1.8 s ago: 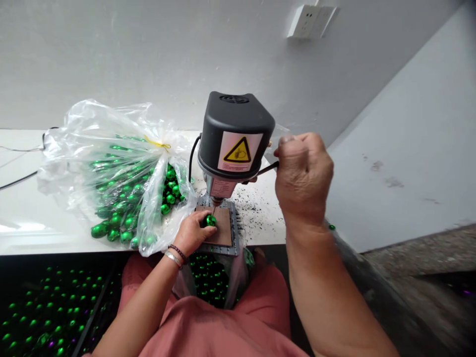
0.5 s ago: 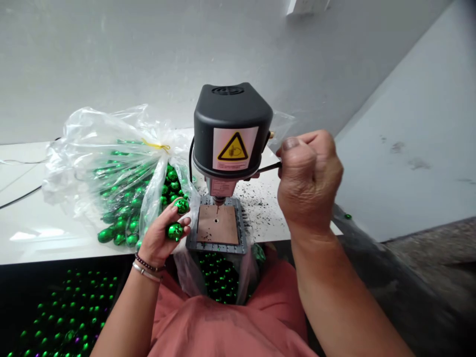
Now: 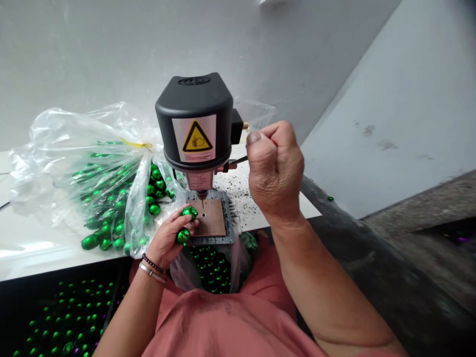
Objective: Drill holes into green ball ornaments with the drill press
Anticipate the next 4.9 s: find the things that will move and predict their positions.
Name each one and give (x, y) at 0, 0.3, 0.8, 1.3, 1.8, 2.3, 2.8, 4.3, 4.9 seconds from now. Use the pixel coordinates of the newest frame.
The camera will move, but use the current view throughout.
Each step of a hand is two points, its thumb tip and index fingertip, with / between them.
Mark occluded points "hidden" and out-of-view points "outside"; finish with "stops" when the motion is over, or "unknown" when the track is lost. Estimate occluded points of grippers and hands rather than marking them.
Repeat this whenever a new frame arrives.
drill press feed lever with red knob: (244, 159) (247, 159) (249, 159) (250, 165) (245, 184) (243, 188) (243, 154) (243, 150) (246, 151)
shiny green ball ornament: (190, 213) (195, 212) (201, 210) (204, 211) (204, 212) (205, 211) (204, 213) hidden hidden
shiny green ball ornament: (183, 236) (187, 233) hidden hidden hidden hidden hidden (192, 213) (205, 211)
left hand: (192, 216)/(190, 205) (199, 213)/(195, 205) (204, 215)/(200, 204) (208, 216)/(205, 205) (208, 217)/(205, 207) (207, 218)/(204, 207) (206, 219)/(203, 209) (198, 214)/(196, 210) (209, 216)/(205, 204)
right hand: (253, 132)/(255, 149) (256, 133)/(256, 151) (258, 138)/(254, 153) (251, 161)/(254, 170) (247, 195)/(248, 196) (242, 204)/(243, 202) (257, 123)/(253, 145) (255, 111)/(251, 135) (254, 115)/(252, 138)

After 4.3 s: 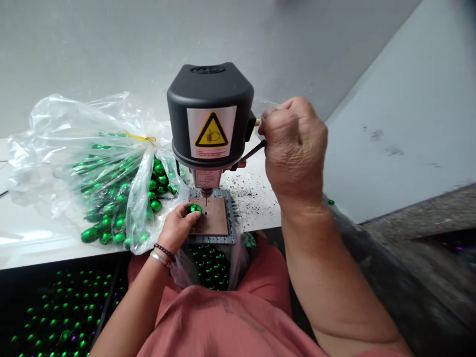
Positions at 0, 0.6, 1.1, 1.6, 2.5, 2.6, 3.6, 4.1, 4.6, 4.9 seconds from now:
drill press feed lever with red knob: (258, 148) (261, 149) (259, 172) (254, 184) (254, 150) (255, 149) (256, 152) (255, 151) (254, 154) (255, 156)
shiny green ball ornament: (195, 210) (207, 209) (207, 209) (207, 210) (204, 217) (203, 223) hidden hidden hidden hidden
left hand: (201, 211)/(199, 207) (211, 214)/(208, 202) (211, 215)/(207, 202) (211, 215)/(207, 203) (207, 224)/(205, 210) (205, 231)/(205, 214) (155, 198)/(156, 190) (159, 202)/(162, 191) (163, 197)/(162, 189) (163, 204)/(170, 194)
right hand: (276, 105)/(268, 132) (276, 108)/(269, 135) (260, 173)/(266, 182) (254, 198)/(256, 198) (271, 106)/(264, 133) (270, 107)/(263, 135) (271, 116)/(266, 140) (269, 121)/(264, 141) (267, 124)/(261, 143) (268, 126)/(263, 145)

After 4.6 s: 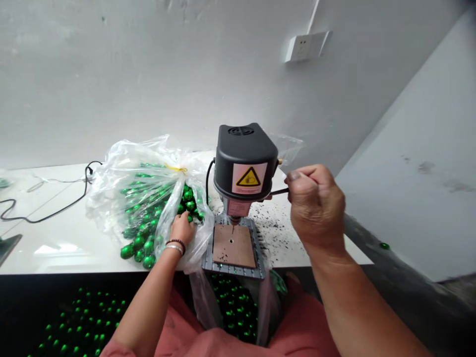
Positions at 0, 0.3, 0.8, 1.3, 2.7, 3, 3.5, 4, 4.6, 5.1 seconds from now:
drill press feed lever with red knob: (283, 191) (284, 193) (287, 194) (291, 195) (285, 211) (283, 215) (279, 218) (283, 194) (283, 199) (282, 202)
shiny green ball ornament: hidden (200, 228) (222, 236) (228, 235) (233, 237) (233, 238) (232, 238) (231, 241) (236, 275) (239, 282)
left hand: (192, 221)/(190, 213) (198, 227)/(202, 219) (229, 238)/(225, 233) (231, 239)/(229, 228) (237, 245)/(234, 234) (236, 245)/(232, 232) (236, 245)/(233, 234) (234, 248)/(231, 237) (239, 288)/(239, 261) (243, 297)/(243, 268)
right hand: (293, 171)/(288, 183) (295, 173)/(291, 184) (298, 171)/(297, 187) (302, 173)/(299, 188) (287, 215)/(284, 221) (283, 222)/(281, 223) (280, 233)/(278, 230) (292, 171)/(288, 188) (292, 178)/(289, 193) (292, 184)/(292, 198)

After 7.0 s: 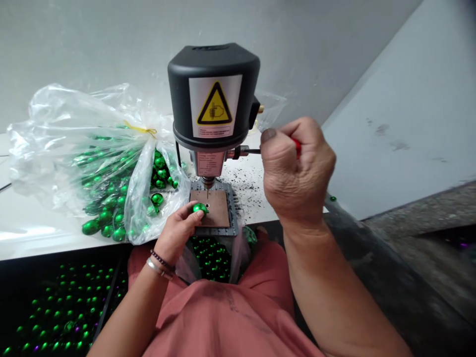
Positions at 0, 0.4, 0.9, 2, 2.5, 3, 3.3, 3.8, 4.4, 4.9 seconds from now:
drill press feed lever with red knob: (260, 151) (263, 149) (263, 150) (250, 178) (257, 140) (255, 142) (256, 143) (256, 146) stops
shiny green ball ornament: (199, 209) (203, 202) (209, 201) (207, 202) (205, 214) hidden hidden hidden hidden hidden
shiny green ball ornament: hidden hidden hidden hidden hidden hidden hidden (153, 186) (189, 202) (193, 207)
shiny green ball ornament: hidden hidden hidden hidden hidden hidden hidden (156, 205) (186, 218) (183, 222)
left hand: (205, 211)/(203, 204) (208, 205)/(202, 195) (212, 207)/(210, 194) (212, 208)/(209, 194) (210, 222)/(208, 207) (161, 194)/(161, 188) (163, 204)/(168, 196) (151, 185)/(154, 179) (183, 199)/(190, 197) (188, 199)/(194, 195)
right hand: (272, 128)/(270, 152) (270, 130)/(269, 152) (269, 136)/(271, 157) (249, 193)/(251, 190) (268, 100)/(265, 131) (266, 109)/(265, 138) (269, 114)/(267, 141) (270, 122)/(267, 145) (269, 126)/(268, 146) (269, 130)/(268, 152)

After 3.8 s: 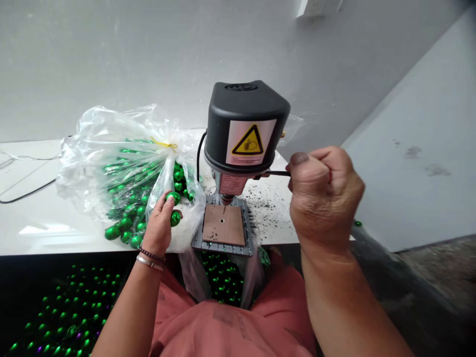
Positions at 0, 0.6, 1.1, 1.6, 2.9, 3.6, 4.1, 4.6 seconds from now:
drill press feed lever with red knob: (283, 174) (286, 176) (287, 175) (288, 175) (291, 176) (293, 178) (292, 179) (283, 192)
shiny green ball ornament: (173, 198) (207, 217) (209, 222) (211, 220) (221, 217) (218, 213) (224, 216) (224, 216)
shiny green ball ornament: (175, 217) (203, 233) (200, 237) (199, 233) hidden hidden hidden hidden
left hand: (172, 197)/(174, 191) (201, 213)/(208, 212) (205, 214)/(212, 210) (209, 219)/(208, 218) (223, 223)/(222, 208) (221, 217)/(222, 209) (228, 223)/(228, 211) (227, 224)/(227, 213)
right hand: (298, 154)/(293, 172) (298, 158)/(295, 175) (298, 162)/(295, 180) (295, 164)/(293, 180) (292, 172)/(291, 181) (293, 175)/(292, 183) (292, 178)/(291, 185) (277, 199)/(283, 205)

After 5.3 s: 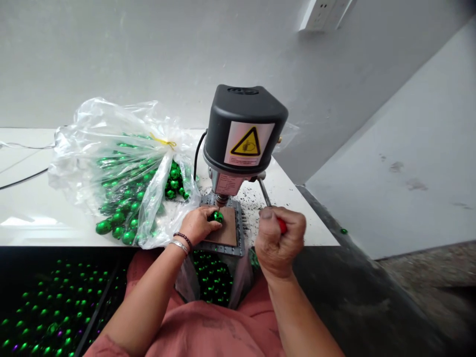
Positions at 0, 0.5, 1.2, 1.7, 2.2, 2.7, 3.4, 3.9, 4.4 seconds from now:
drill press feed lever with red knob: (268, 200) (278, 178) (279, 180) (281, 181) (284, 181) (283, 182) (284, 185) (283, 187) (276, 195)
shiny green ball ornament: (217, 216) (217, 238) hidden hidden hidden hidden hidden hidden hidden
shiny green ball ornament: hidden hidden (203, 227) (204, 214) (212, 216) (212, 216) (213, 215) (217, 217) (218, 217)
left hand: (220, 225)/(220, 213) (217, 248)/(220, 231) (205, 224)/(205, 217) (210, 217)/(209, 211) (216, 222)/(215, 209) (215, 221)/(216, 208) (215, 219)/(217, 212) (220, 223)/(219, 210) (220, 224)/(218, 210)
right hand: (263, 216)/(266, 214) (292, 156)/(289, 175) (291, 163)/(287, 179) (291, 167)/(288, 183) (290, 171)/(288, 184) (288, 172)/(288, 184) (288, 176)/(286, 186) (282, 185)/(284, 195) (272, 203)/(275, 207)

